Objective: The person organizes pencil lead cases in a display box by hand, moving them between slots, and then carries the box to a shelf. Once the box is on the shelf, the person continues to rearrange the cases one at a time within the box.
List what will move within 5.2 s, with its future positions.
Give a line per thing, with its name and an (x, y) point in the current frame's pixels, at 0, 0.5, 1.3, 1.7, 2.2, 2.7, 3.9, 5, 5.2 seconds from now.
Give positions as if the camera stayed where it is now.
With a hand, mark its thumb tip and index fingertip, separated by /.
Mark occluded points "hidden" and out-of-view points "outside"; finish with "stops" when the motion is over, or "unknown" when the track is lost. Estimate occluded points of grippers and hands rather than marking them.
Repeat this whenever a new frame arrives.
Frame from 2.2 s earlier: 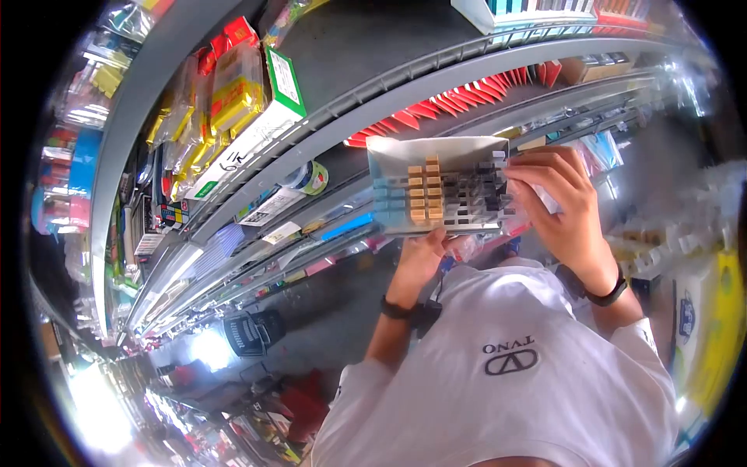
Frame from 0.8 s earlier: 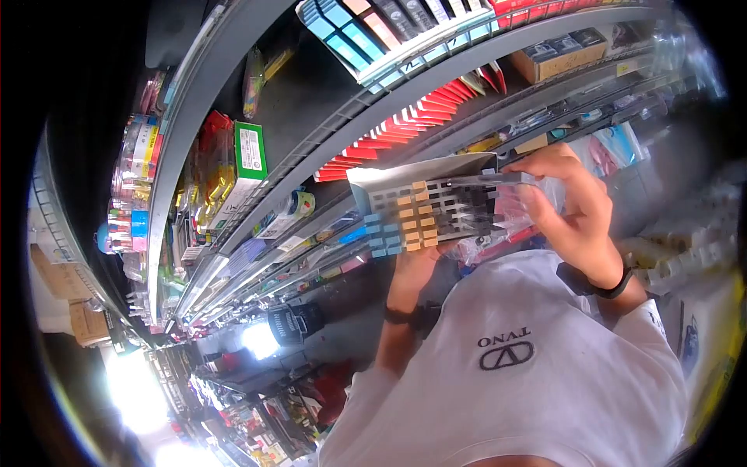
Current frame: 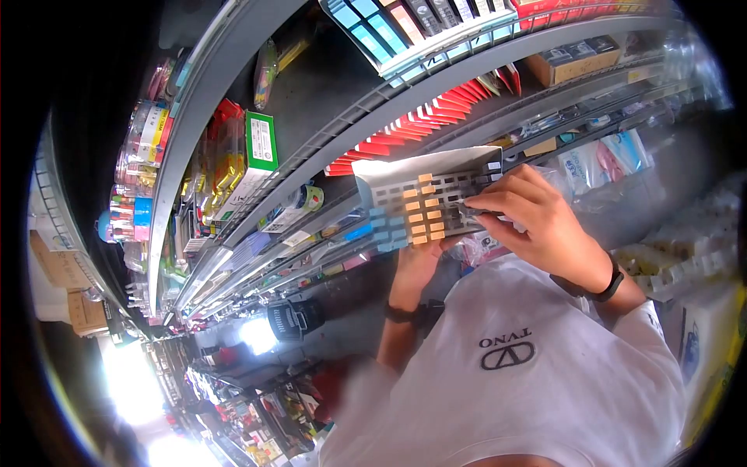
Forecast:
white slotted pencil lead display box: (428, 198) (427, 192) (441, 201) (433, 199) (425, 196) (424, 193) (429, 186) (443, 193) (428, 190)
gray pencil lead case: hidden hidden hidden hidden hidden hidden (461, 178) (477, 187) (495, 192)
orange pencil lead case: (425, 179) (423, 172) (444, 180) (433, 178) (425, 174) (424, 171) (434, 162) (448, 169) (427, 167)
right hand: (488, 220)/(479, 201) (484, 229)/(475, 212) (482, 206)/(473, 190) (487, 210)/(477, 196) (492, 213)/(476, 193) (489, 208)/(474, 191) (483, 203)/(471, 185) (507, 199)/(498, 187) (534, 191)/(543, 177)

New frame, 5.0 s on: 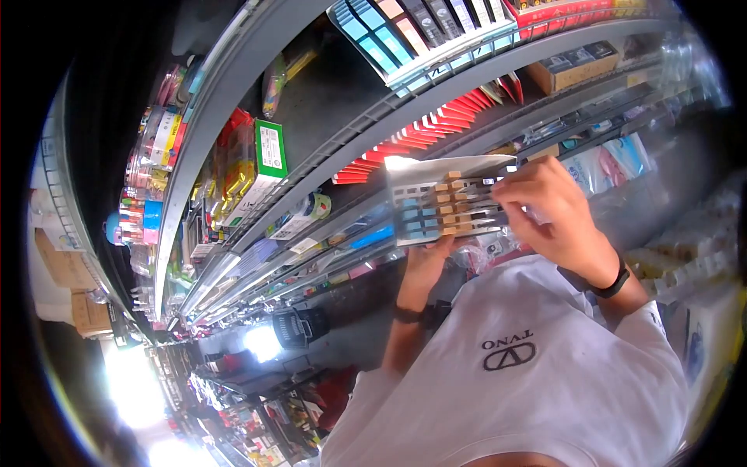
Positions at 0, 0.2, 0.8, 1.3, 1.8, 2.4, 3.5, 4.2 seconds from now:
white slotted pencil lead display box: (448, 200) (433, 197) (426, 196) (434, 196) (428, 193) (430, 197) (440, 197) (442, 195)
gray pencil lead case: (481, 191) (498, 196) (475, 207) (465, 210) (467, 211) hidden hidden hidden
orange pencil lead case: (453, 176) (432, 175) (425, 173) (434, 171) (426, 170) (429, 172) (440, 172) (443, 170)
left hand: (451, 229)/(448, 207) (438, 229)/(435, 207) (436, 230)/(431, 205) (440, 227)/(437, 202) (437, 225)/(435, 202) (441, 231)/(436, 205) (448, 235)/(440, 206) (449, 231)/(444, 207)
right hand: (510, 203)/(501, 191) (535, 195)/(543, 180) (504, 219)/(501, 212) (492, 222)/(482, 213) (490, 227)/(486, 218) (489, 241)/(488, 235) (495, 223)/(486, 211) (493, 213)/(489, 199)

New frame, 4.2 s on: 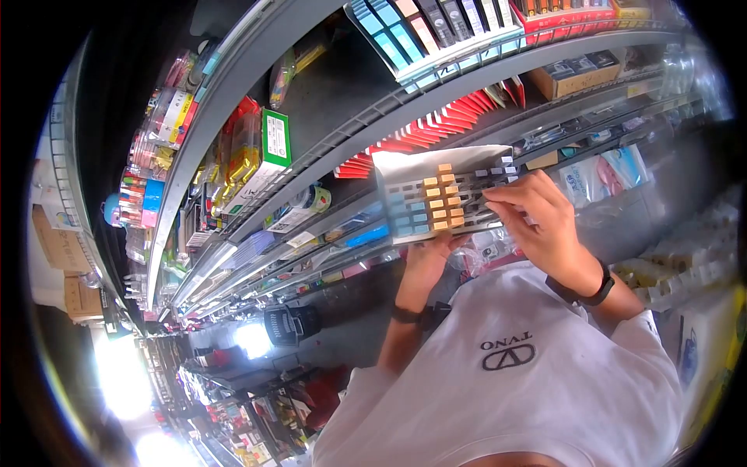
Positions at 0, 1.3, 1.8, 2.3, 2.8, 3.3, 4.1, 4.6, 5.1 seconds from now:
white slotted pencil lead display box: (442, 193) (435, 190) (430, 188) (423, 189) (443, 196) (428, 196) stops
gray pencil lead case: hidden hidden hidden hidden (479, 187) (493, 194) (476, 229) (473, 229) (482, 221)
orange pencil lead case: (445, 168) (436, 167) (431, 164) (423, 171) (448, 174) (428, 176) stops
left hand: (448, 228)/(444, 204) (443, 224)/(440, 200) (443, 224)/(436, 197) (436, 215)/(437, 191) (441, 222)/(447, 201) (430, 233)/(438, 207) (425, 234)/(430, 203) (426, 230)/(432, 204) (433, 237)/(436, 204)
right hand: (494, 207)/(491, 192) (512, 212)/(501, 195) (501, 219)/(482, 194) (491, 228)/(470, 198) (481, 221)/(479, 205) (516, 205)/(526, 184) (493, 242)/(490, 228) (488, 245)/(483, 229) (506, 236)/(487, 218)

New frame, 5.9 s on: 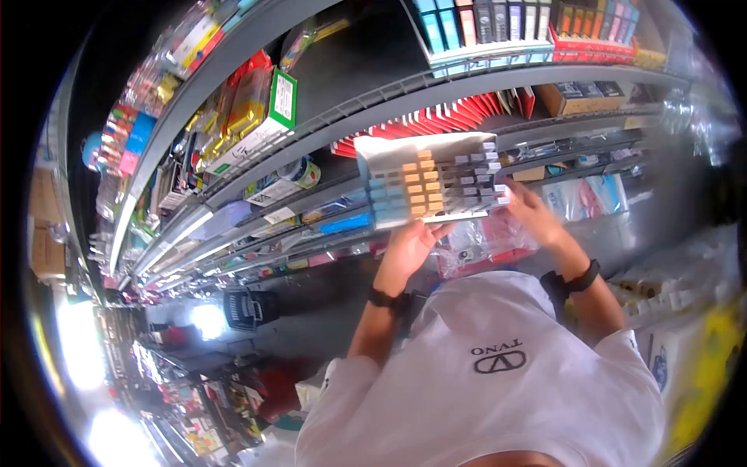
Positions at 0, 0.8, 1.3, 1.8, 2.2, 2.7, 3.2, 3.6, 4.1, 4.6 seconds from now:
white slotted pencil lead display box: (430, 181) (441, 210) (441, 205) (454, 224) (448, 223) (437, 230) (442, 222) (450, 225) (457, 225) (446, 232)
orange pencil lead case: (425, 155) (431, 197) (433, 192) (433, 208) (440, 205) (435, 208) (455, 198) (452, 197) (464, 211) (458, 212)
left hand: (419, 222)/(435, 192) (371, 228)/(402, 218) (381, 227)/(408, 213) (395, 231)/(424, 212) (396, 253)/(424, 213) (404, 257)/(418, 216) (406, 252)/(415, 208) (411, 255)/(420, 206) (411, 261)/(421, 208) (410, 251)/(420, 219)
right hand: (503, 192)/(493, 183) (498, 194)/(484, 191) (505, 167)/(506, 158) (455, 212)/(440, 201) (455, 209)/(444, 201) (452, 210)/(440, 202) (470, 203)/(459, 189) (467, 205)/(457, 190) (480, 216)/(466, 200) (474, 215)/(457, 201)

